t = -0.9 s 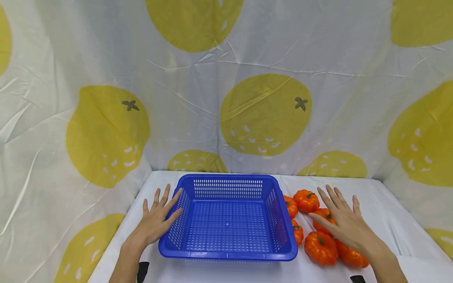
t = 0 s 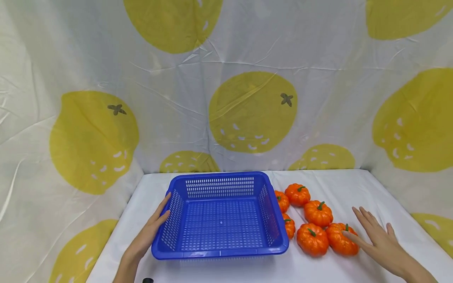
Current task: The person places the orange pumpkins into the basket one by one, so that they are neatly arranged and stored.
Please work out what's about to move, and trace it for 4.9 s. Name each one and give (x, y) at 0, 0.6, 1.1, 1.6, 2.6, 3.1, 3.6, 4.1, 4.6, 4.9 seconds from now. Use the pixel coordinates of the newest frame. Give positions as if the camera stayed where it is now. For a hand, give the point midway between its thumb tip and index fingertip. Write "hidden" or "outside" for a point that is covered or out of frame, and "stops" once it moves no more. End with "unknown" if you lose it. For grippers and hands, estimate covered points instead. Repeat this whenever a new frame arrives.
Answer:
small orange pumpkin: (343, 239) (343, 239) (343, 238) (344, 221) (261, 177) (226, 181) (203, 190) (196, 198) (193, 204) (193, 205)
right hand: (357, 220) (356, 236) (353, 239) (353, 221) (270, 175) (233, 179) (208, 188) (200, 195) (197, 201) (198, 203)

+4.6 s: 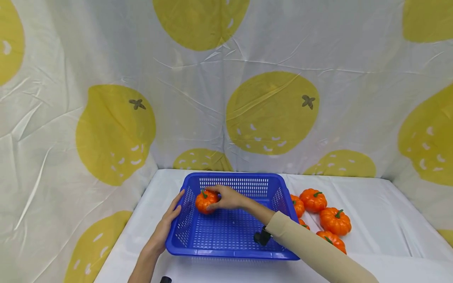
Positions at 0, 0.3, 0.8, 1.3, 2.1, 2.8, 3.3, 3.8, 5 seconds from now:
small orange pumpkin: (335, 222) (335, 222) (335, 222) (335, 222) (335, 222) (335, 222) (338, 222) (341, 222) (349, 213)
right hand: (210, 200) (210, 202) (210, 200) (211, 199) (287, 178) (355, 216) (346, 221) (348, 223) (356, 212)

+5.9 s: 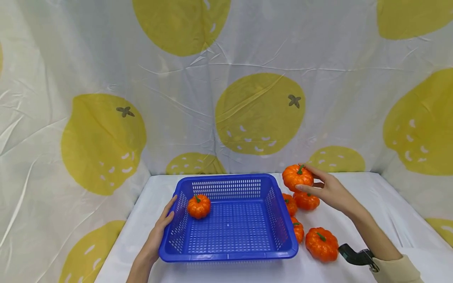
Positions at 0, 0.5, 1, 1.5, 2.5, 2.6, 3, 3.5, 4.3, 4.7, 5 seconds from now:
small orange pumpkin: (298, 178) (267, 172) (241, 173) (227, 176) (220, 191) (220, 194) (221, 202) (223, 207) stops
right hand: (306, 176) (275, 168) (248, 169) (233, 173) (225, 188) (224, 191) (224, 199) (226, 205) (226, 204) (226, 199) (235, 185)

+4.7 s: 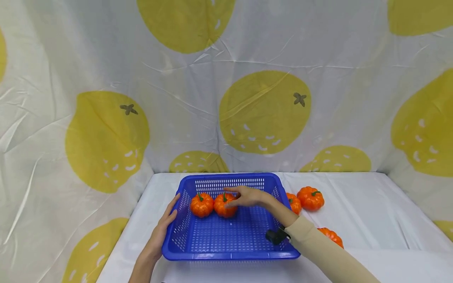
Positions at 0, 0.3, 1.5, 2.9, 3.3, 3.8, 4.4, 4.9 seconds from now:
small orange pumpkin: (310, 199) (310, 199) (310, 199) (322, 202) (322, 196) (300, 182) (274, 179) (264, 177)
right hand: (228, 199) (237, 184) (322, 192) (324, 199) (325, 192) (303, 177) (277, 175) (264, 172)

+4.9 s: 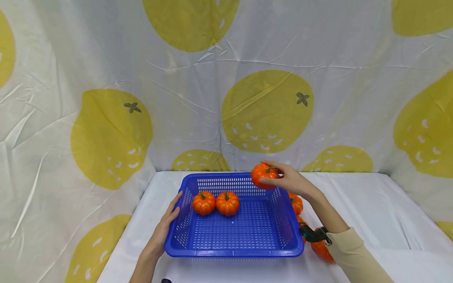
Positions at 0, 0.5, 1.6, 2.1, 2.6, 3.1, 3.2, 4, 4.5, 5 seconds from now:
small orange pumpkin: (265, 176) (253, 178) (247, 183) (253, 196) (254, 203) (257, 204) (255, 202) stops
right hand: (266, 171) (253, 173) (248, 180) (254, 195) (255, 202) (258, 203) (257, 202) (255, 195) (271, 179) (320, 195)

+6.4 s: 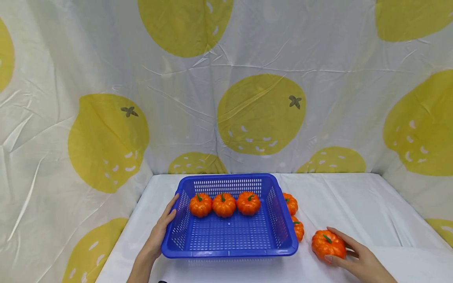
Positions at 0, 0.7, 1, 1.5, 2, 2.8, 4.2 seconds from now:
small orange pumpkin: (328, 246) (325, 230) (291, 213) (244, 205) (219, 216) (208, 238) (202, 238)
right hand: (332, 242) (328, 224) (295, 209) (248, 200) (222, 211) (209, 236) (210, 233)

